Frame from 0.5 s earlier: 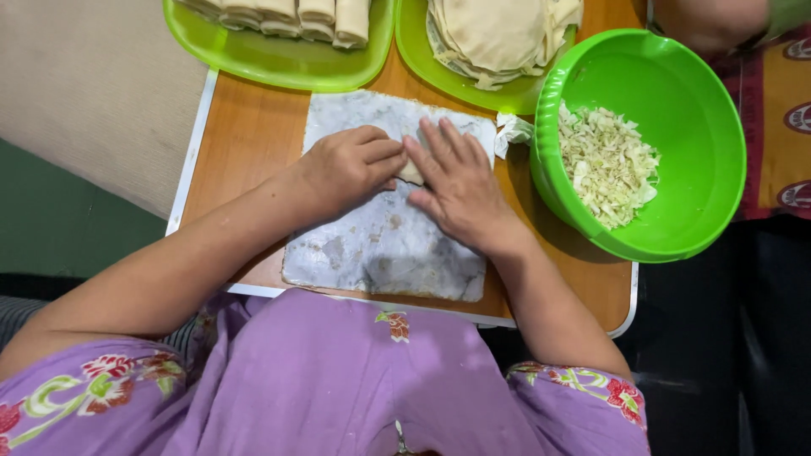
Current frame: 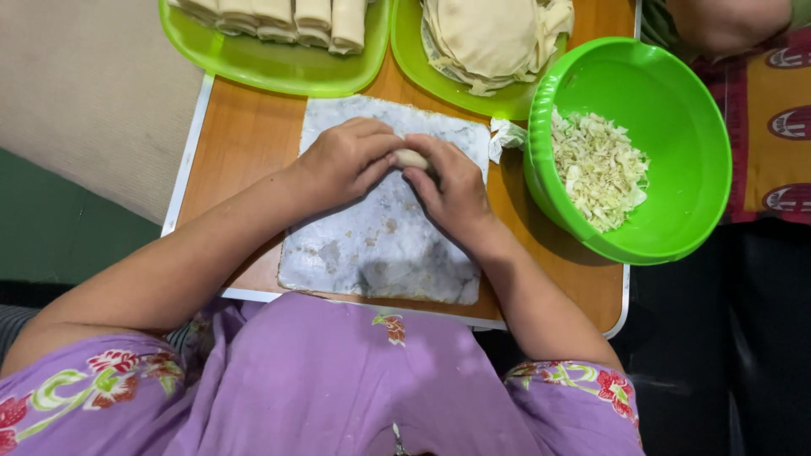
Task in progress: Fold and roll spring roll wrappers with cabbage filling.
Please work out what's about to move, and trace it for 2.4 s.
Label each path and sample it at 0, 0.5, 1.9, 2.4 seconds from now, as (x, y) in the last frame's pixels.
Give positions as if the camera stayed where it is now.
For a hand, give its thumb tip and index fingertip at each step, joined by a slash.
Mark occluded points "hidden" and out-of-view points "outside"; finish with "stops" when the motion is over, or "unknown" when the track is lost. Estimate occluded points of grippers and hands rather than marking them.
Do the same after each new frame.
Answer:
rolled spring roll: (407, 158) (403, 169) (420, 189) outside
left hand: (393, 165)/(401, 146) (408, 174)/(419, 152) (408, 201)/(420, 165) outside
right hand: (407, 172)/(412, 138) (429, 171)/(426, 160) (432, 193)/(444, 147) (450, 165)/(456, 130)

